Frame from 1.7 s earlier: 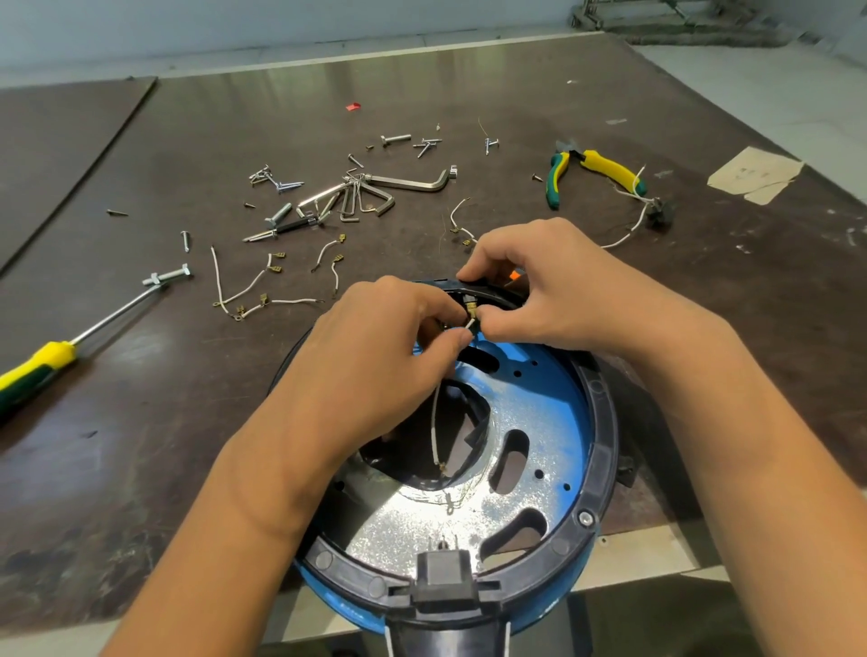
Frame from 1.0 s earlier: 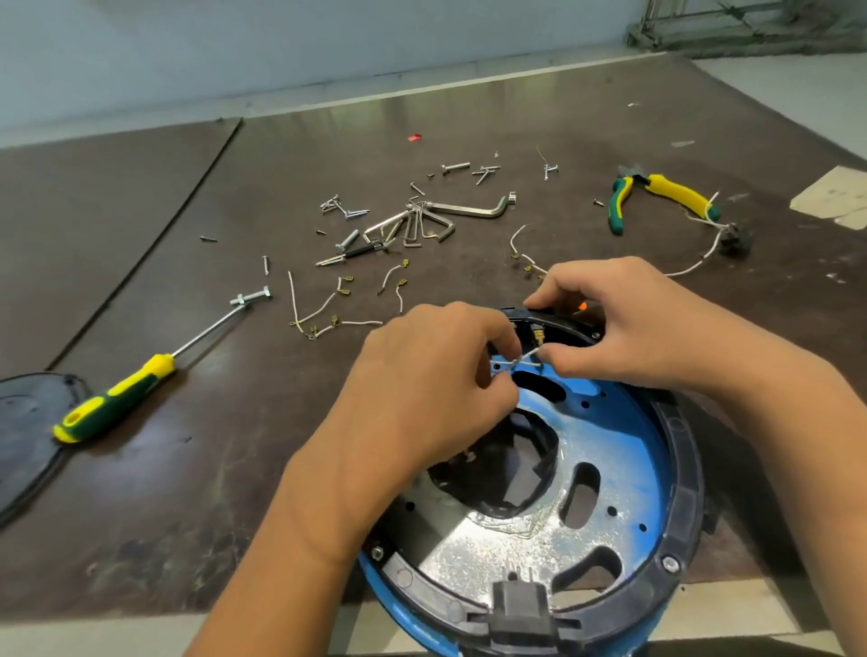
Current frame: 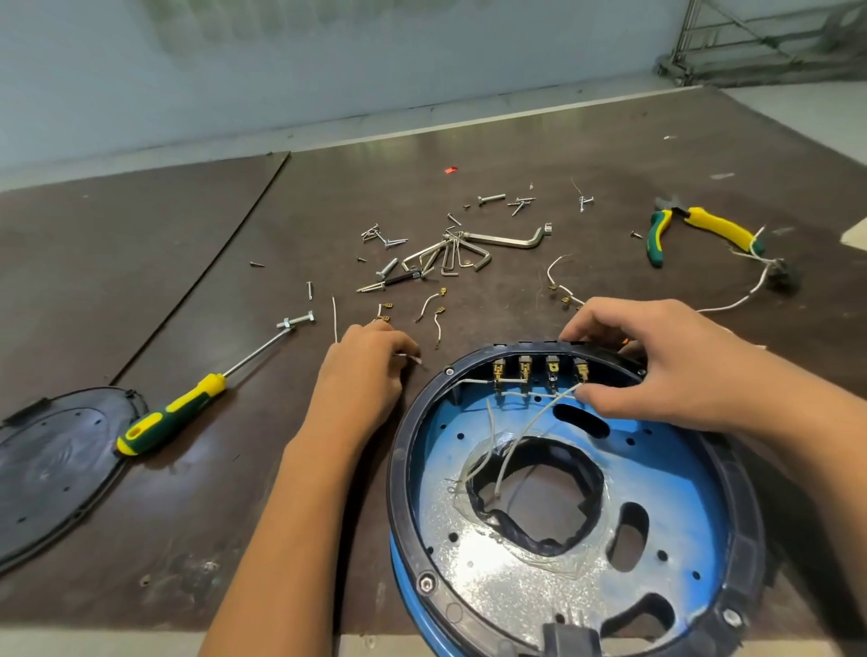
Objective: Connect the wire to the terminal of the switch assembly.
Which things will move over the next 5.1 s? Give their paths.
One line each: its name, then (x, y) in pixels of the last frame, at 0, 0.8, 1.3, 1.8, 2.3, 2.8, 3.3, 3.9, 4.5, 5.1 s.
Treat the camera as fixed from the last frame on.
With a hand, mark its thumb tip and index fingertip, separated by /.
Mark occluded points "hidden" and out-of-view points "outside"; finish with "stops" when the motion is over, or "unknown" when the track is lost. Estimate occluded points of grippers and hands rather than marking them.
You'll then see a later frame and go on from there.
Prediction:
short white wire with brass terminal: (438, 325) (442, 344) (442, 321) (559, 345) (555, 350) (548, 348) (546, 366) (555, 382) stops
left hand: (399, 356)/(419, 347) (429, 352)/(435, 353) (429, 330)/(438, 305) (537, 353)/(548, 301) (559, 371)/(568, 353) (548, 344)/(549, 343) (564, 382)/(549, 371) (561, 386)/(551, 390) (564, 384)/(557, 386) (565, 387)/(558, 395)
right hand: (574, 395)/(561, 351) (567, 398)/(555, 358) (563, 420)/(545, 331) (578, 324)/(567, 318) (560, 336)/(547, 325) (557, 344)/(536, 324) (553, 345)/(536, 342) (559, 369)/(530, 301) (550, 377)/(524, 307) (559, 370)/(521, 318)

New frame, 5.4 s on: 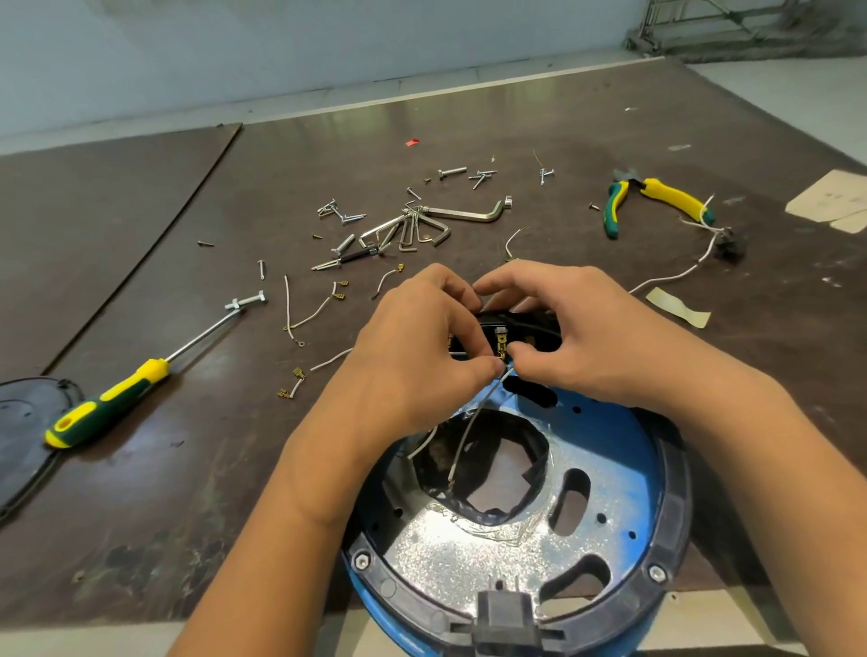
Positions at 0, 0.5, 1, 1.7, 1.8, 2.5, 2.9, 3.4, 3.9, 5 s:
short white wire with brass terminal: (501, 354) (500, 351) (501, 344) (501, 340) (501, 341) (475, 356) stops
white wire with two brass connectors: (317, 310) (317, 310) (317, 310) (317, 310) (317, 310) (317, 310) (307, 316) (307, 314) (309, 317) (391, 291)
white wire with brass terminal: (287, 305) (287, 305) (287, 305) (287, 305) (287, 305) (287, 305) (288, 310) (296, 289) (292, 315) (292, 315)
left hand: (507, 358)/(500, 365) (504, 354)/(500, 361) (512, 352)/(503, 365) (509, 346)/(497, 358) (511, 348)/(495, 357) (318, 348)/(321, 331) (267, 344)/(293, 321) (282, 348)/(296, 289) (297, 330)/(300, 315) (373, 312)/(399, 289)
right hand: (506, 347)/(466, 292) (504, 346)/(470, 283) (501, 346)/(468, 283) (505, 341)/(480, 290) (505, 341)/(480, 292) (506, 338)/(486, 301) (508, 337)/(487, 301) (507, 337)/(485, 308) (507, 337)/(485, 308) (462, 297)/(457, 270)

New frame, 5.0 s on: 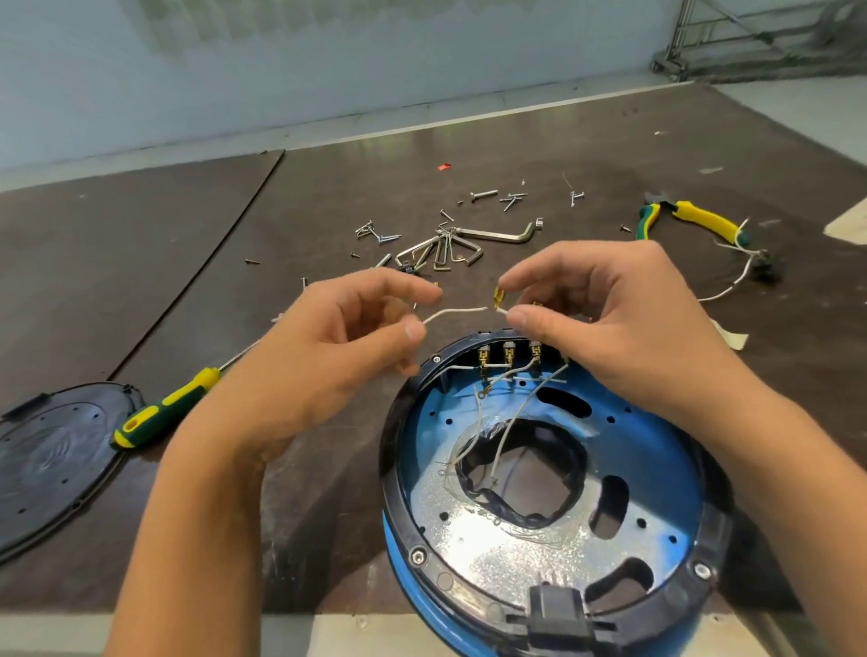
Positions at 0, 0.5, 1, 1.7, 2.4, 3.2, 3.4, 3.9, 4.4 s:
short white wire with brass terminal: (515, 371) (515, 371) (522, 370) (503, 333) (511, 348) stops
white wire with two brass connectors: (454, 312) (479, 387) (480, 403) (504, 411) (508, 410) (516, 407) (519, 410) (517, 408) (525, 409)
left hand: (423, 329)/(448, 308) (477, 375)/(461, 383) (479, 387)/(467, 394) (495, 382)/(483, 388) (488, 372)/(486, 373) (478, 373)/(483, 371) (480, 374)/(480, 372) (483, 372)/(481, 368) (486, 378)/(479, 377)
right hand: (506, 316)/(502, 291) (500, 339)/(488, 320) (498, 388)/(501, 385) (504, 342)/(500, 317) (505, 386)/(495, 314) (501, 390)/(494, 319) stops

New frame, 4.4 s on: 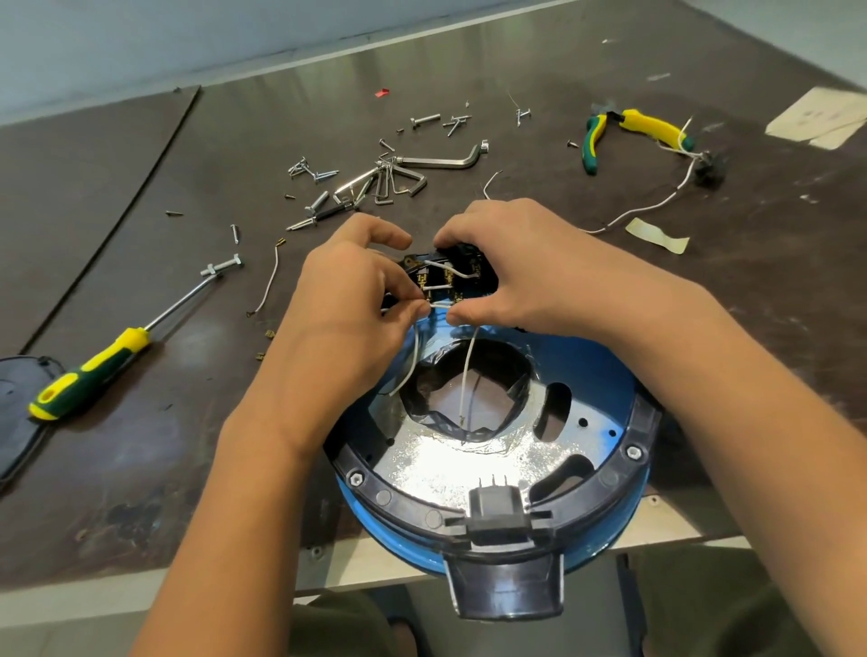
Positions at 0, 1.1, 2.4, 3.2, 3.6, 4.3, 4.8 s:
left hand: (426, 301)/(419, 302) (418, 297)/(407, 305) (438, 311)/(445, 302) (431, 311)/(444, 310) (433, 301)/(446, 300) (427, 296)/(429, 295) (431, 302)/(400, 214)
right hand: (439, 311)/(430, 239) (454, 281)/(431, 238) (451, 290)/(435, 244) (453, 282)/(430, 239) stops

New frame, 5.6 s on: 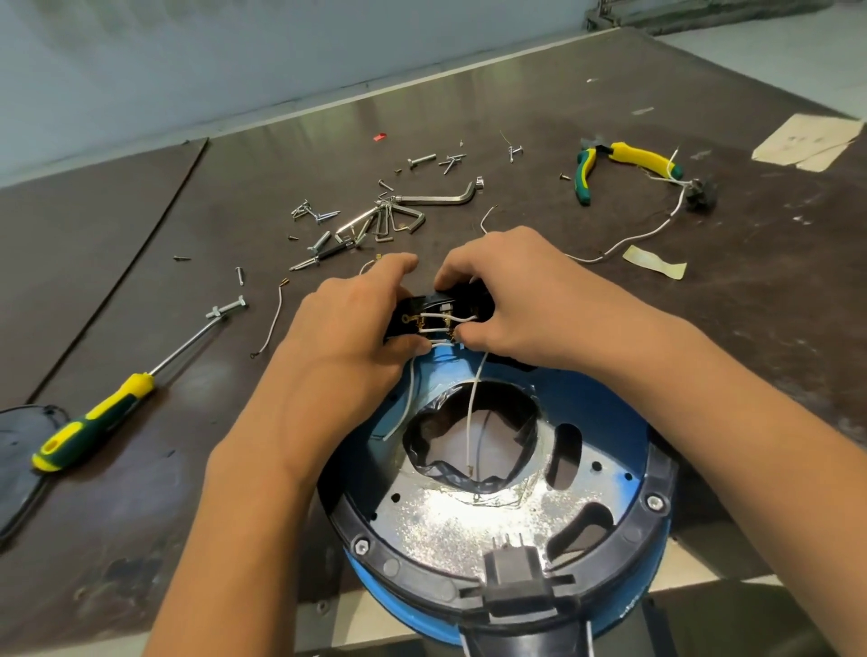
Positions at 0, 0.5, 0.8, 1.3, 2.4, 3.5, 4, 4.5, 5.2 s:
round blue and black appliance housing: (499, 454) (511, 479) (510, 469) (508, 472) (508, 469) (515, 439) (505, 420) stops
white wire with two brass connectors: (439, 341) (441, 362) (437, 362) (440, 361) (447, 357) (405, 335) stops
white wire with brass terminal: (276, 317) (276, 317) (276, 317) (276, 317) (276, 317) (276, 317) (270, 302) (269, 309) (359, 228)
left hand: (426, 343)/(417, 252) (447, 364)/(421, 265) (446, 356)/(423, 263) (457, 356)/(420, 257) (466, 348)/(436, 292) (311, 293)/(324, 280) (250, 325)/(280, 305) (255, 335)/(266, 333) (316, 280)/(335, 271)
right hand: (453, 325)/(428, 280) (459, 344)/(430, 301) (459, 348)/(429, 305) (459, 348)/(429, 305) (462, 341)/(427, 305) (463, 331)/(435, 287) (442, 316)/(437, 273) (439, 294)/(436, 276) (472, 219)/(463, 180)

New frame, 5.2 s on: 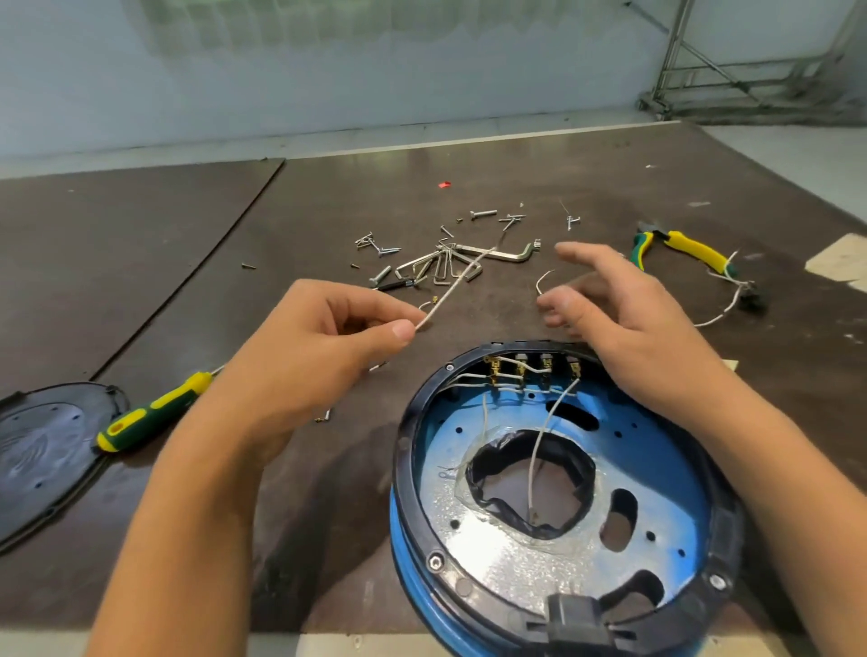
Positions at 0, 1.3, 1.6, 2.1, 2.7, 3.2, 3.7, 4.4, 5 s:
white wire with brass terminal: (454, 286) (570, 365) (570, 401) (569, 393) (571, 397) (565, 397) stops
left hand: (412, 327)/(431, 323) (532, 360)/(541, 366) (530, 396)/(536, 404) (521, 384)/(526, 396) (525, 390)/(534, 399) (520, 388)/(528, 398) (523, 385)/(525, 391) (520, 380)/(521, 383) (537, 387)/(521, 394)
right hand: (553, 293)/(547, 255) (551, 343)/(542, 339) (572, 346)/(538, 321) (553, 390)/(512, 325) (553, 387)/(509, 322) (554, 385)/(509, 318) (546, 384)/(509, 314) (544, 382)/(516, 311) (547, 378)/(518, 325)

